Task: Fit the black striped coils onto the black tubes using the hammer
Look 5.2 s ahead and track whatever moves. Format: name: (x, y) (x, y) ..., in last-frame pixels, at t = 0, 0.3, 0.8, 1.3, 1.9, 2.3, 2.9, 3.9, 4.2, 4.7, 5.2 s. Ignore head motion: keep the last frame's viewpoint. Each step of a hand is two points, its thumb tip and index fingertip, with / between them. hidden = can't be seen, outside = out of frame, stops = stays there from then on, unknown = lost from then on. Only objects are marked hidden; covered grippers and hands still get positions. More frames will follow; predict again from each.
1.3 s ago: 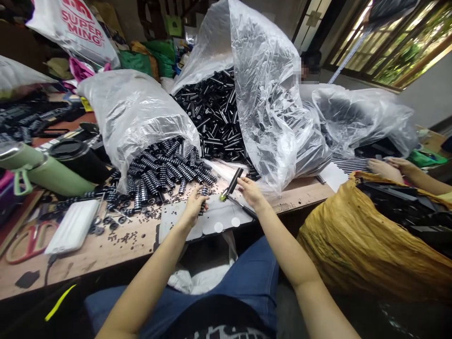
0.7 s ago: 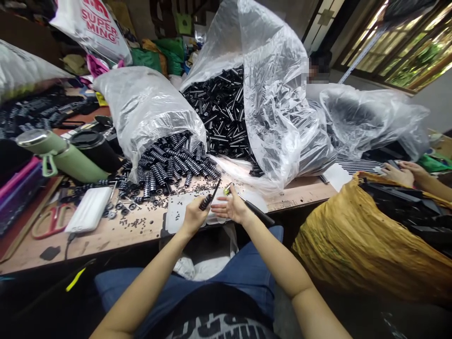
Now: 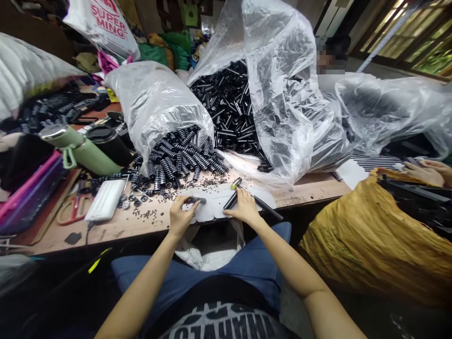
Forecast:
small hammer with yellow-green head: (258, 201) (258, 201) (258, 201) (258, 201) (258, 201) (248, 193) (225, 205) (251, 196) stops
black striped coil: (196, 201) (199, 195) (207, 206) (215, 200) (218, 195) (216, 198) (209, 202) hidden hidden hidden hidden
black tube: (231, 200) (228, 202) (211, 201) (215, 199) (218, 195) (218, 198) (207, 203) hidden hidden hidden hidden
black striped coil: hidden hidden hidden hidden hidden hidden hidden hidden (201, 199) (205, 195) (212, 187)
black tube: hidden hidden hidden hidden hidden hidden hidden hidden hidden (251, 148) (224, 191)
left hand: (197, 201)/(193, 196) (197, 179)/(202, 176) (209, 185)/(214, 186) (205, 189)/(205, 183) (219, 203)/(222, 193) (211, 203)/(218, 196) (233, 211)/(223, 192) (193, 177)/(194, 176) (204, 198)/(203, 199) (212, 193)/(211, 192) (226, 191)/(220, 194)
right hand: (224, 211)/(236, 188) (225, 216)/(232, 185) (210, 219)/(210, 182) (213, 214)/(217, 185) (218, 207)/(220, 188) (251, 196)/(253, 199) (229, 206)/(229, 215) (247, 175)/(247, 175) (249, 155)/(251, 152) (250, 151)/(250, 149) (223, 206)/(224, 172)

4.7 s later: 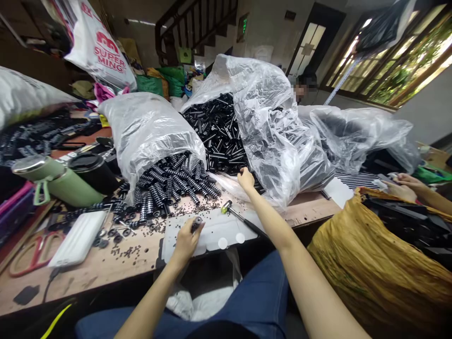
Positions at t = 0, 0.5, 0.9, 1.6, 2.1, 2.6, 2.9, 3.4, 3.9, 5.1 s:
small hammer with yellow-green head: (244, 221) (244, 221) (244, 221) (244, 221) (244, 221) (246, 225) (239, 221) (231, 229) (238, 220) hidden
black striped coil: (196, 225) (202, 217) (199, 226) (209, 240) (210, 236) (211, 232) (212, 227) (202, 231) hidden hidden
black tube: (242, 171) (215, 220) (220, 229) (213, 237) (211, 235) (215, 231) (216, 227) (201, 231) hidden hidden
left hand: (203, 223)/(201, 221) (217, 221)/(211, 223) (207, 220)/(205, 213) (212, 216)/(215, 221) (214, 217)/(217, 220) (209, 235)/(215, 228) (206, 232)/(216, 223) (225, 242)/(218, 221) (214, 234)/(221, 223) (210, 206)/(209, 207)
right hand: (241, 175)/(241, 172) (214, 238)/(215, 199) (214, 246)/(218, 210) (207, 266)/(213, 214) (206, 255)/(212, 214) (233, 226)/(238, 217) (241, 223)/(242, 228) (233, 232)/(233, 239) (240, 224)/(244, 229) (229, 208)/(226, 206)

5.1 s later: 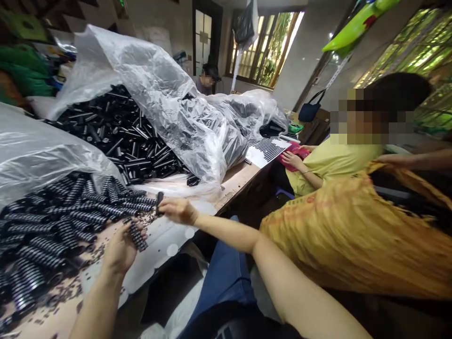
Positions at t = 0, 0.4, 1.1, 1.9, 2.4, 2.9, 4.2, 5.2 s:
small hammer with yellow-green head: hidden (196, 214) (196, 214) (196, 214) (196, 214) (196, 214) (159, 244) hidden
black striped coil: (137, 235) (143, 235) (137, 232) (137, 245) (144, 253) (151, 245) (146, 253) hidden
black tube: (159, 203) (158, 240) (168, 232) (166, 230) (146, 247) (151, 243) (144, 255) hidden
left hand: (135, 220)/(138, 221) (158, 231)/(150, 239) (140, 234)/(141, 225) (126, 227)/(137, 223) (137, 227)/(147, 231) (150, 229)/(155, 226) (177, 246)/(163, 229) (182, 275)/(183, 258)
right hand: (163, 209)/(160, 209) (154, 250)/(144, 221) (171, 254)/(159, 219) (165, 256)/(158, 211) (150, 284)/(136, 226) (150, 266)/(146, 225) (163, 249)/(167, 252) (141, 206)/(146, 203)

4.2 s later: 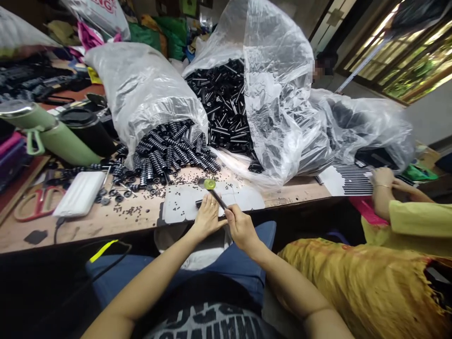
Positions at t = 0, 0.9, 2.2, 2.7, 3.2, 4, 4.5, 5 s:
small hammer with yellow-green head: (222, 204) hidden (252, 203) stops
black tube: hidden hidden (220, 177) (216, 188) (212, 198) (220, 198) (207, 201) (206, 203)
left hand: (224, 214)/(220, 194) (221, 238)/(226, 227) unknown
right hand: (224, 210)/(222, 214) (214, 168)/(217, 167) (227, 177)/(227, 179) (430, 242)/(385, 175) (253, 206)/(245, 190) (210, 215)/(225, 180) (201, 224)/(206, 181) (201, 223)/(206, 186)

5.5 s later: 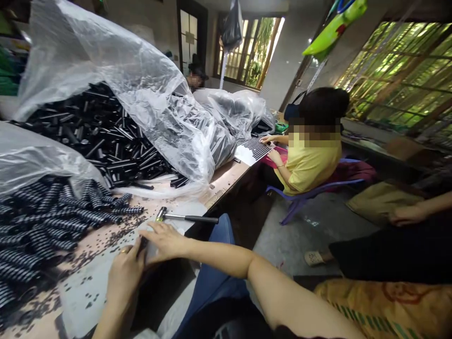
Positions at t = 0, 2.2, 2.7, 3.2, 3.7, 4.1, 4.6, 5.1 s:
black striped coil: hidden hidden hidden (82, 279) (89, 252) (66, 280) (95, 275) (121, 262)
black tube: hidden hidden hidden (133, 187) (112, 244) (139, 248) (123, 255) (123, 255)
right hand: (146, 257)/(144, 229) (210, 172)/(245, 140) (128, 218)/(130, 216) (135, 189)/(135, 190) (122, 258)/(118, 241) (143, 262)/(127, 229) (131, 277)/(109, 232) (131, 283)/(111, 238)

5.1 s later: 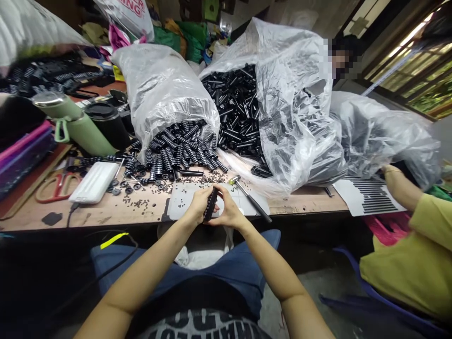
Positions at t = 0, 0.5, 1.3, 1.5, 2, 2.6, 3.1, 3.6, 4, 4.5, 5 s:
small hammer with yellow-green head: (251, 198) (251, 198) (242, 207) (237, 202) (234, 199) (250, 208) stops
black striped coil: (210, 205) (218, 205) (215, 200) (205, 203) (219, 198) hidden hidden hidden hidden hidden hidden
black tube: (192, 173) (192, 173) (192, 173) (192, 173) (192, 173) (214, 192) (220, 198) (216, 197) (215, 200) (206, 198) (208, 200)
black striped coil: hidden hidden hidden hidden hidden hidden hidden hidden (186, 182) (200, 201) (204, 204)
left hand: (216, 187)/(217, 193) (221, 206)/(220, 196) (210, 204)/(218, 198) (222, 212)/(221, 197) (217, 207)/(223, 200) (212, 195)/(212, 201) (177, 159)/(173, 156) (183, 161)/(175, 148) (186, 166)/(192, 169) (201, 181)/(205, 182) (208, 184)/(211, 190)
right hand: (207, 224)/(215, 186) (212, 214)/(221, 191) (243, 211)/(241, 217) (238, 209)/(237, 216) (237, 204)/(238, 212) (212, 207)/(220, 181) (211, 207)/(226, 184) (211, 211)/(221, 188) (211, 210)/(218, 187) (201, 224)/(208, 179) (200, 220)/(209, 183)

